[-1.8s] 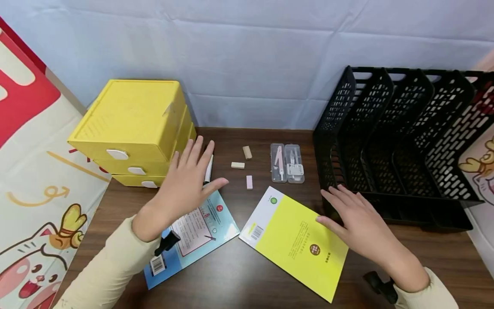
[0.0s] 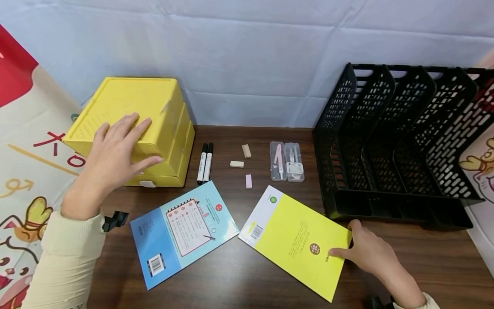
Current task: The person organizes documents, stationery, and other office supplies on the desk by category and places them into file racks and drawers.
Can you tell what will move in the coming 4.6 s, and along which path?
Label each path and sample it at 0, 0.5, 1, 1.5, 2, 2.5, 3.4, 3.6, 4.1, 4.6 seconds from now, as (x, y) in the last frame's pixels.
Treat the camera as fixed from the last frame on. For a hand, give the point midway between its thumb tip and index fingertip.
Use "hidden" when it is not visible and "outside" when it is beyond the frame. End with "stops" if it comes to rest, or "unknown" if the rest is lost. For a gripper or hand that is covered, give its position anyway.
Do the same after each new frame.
yellow book: (296, 241) (297, 241) (299, 240) (301, 242) (306, 243) (322, 228) (305, 209) (308, 203) (295, 199) (294, 198)
right hand: (343, 241) (346, 239) (349, 237) (350, 236) (355, 232) (362, 191) (324, 171) (318, 161) (298, 163) (301, 195)

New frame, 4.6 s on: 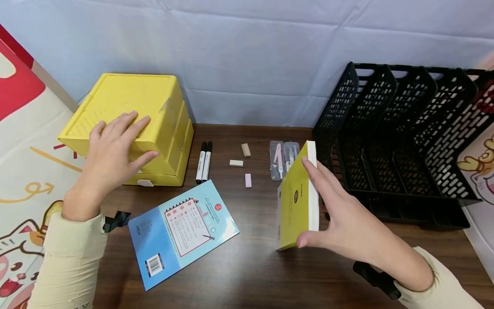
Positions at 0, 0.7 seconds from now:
right hand: (304, 196) (321, 201)

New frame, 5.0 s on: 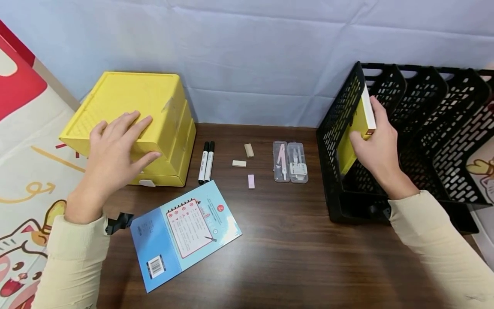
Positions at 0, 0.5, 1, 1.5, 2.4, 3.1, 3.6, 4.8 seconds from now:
blue book: (184, 234) (184, 234) (184, 234) (184, 234) (184, 234) (184, 234) (184, 234) (211, 224)
right hand: (372, 113) (370, 116) (365, 120) (365, 129) (387, 136) (260, 202) (231, 246) (257, 211)

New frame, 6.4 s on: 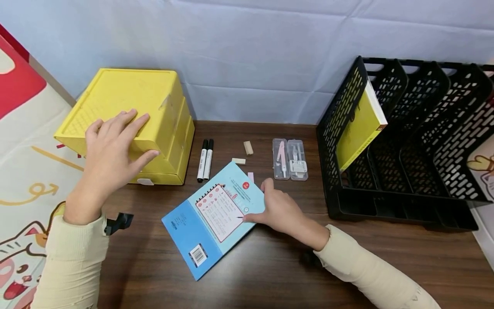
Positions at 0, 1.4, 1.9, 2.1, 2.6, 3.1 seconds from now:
blue book: (214, 217) (274, 184) (286, 184) (288, 184) (287, 184) hidden
right hand: (258, 205) (308, 171) (320, 169) (315, 173) (308, 179) unknown

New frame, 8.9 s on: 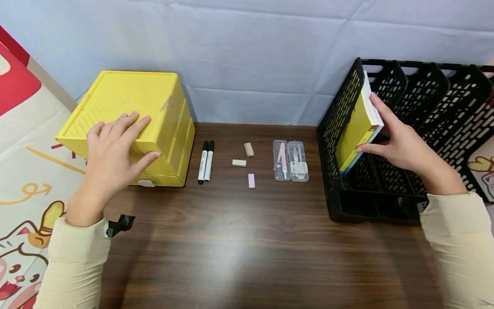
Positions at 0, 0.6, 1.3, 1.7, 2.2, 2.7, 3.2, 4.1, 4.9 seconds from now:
left hand: (160, 137) (161, 137) (161, 137) (161, 137) (160, 137) (161, 137) (159, 138) (85, 143) (113, 154)
right hand: (370, 124) (375, 128) (407, 134) (419, 156) (408, 180) (401, 184) (401, 185) (401, 185) (397, 187)

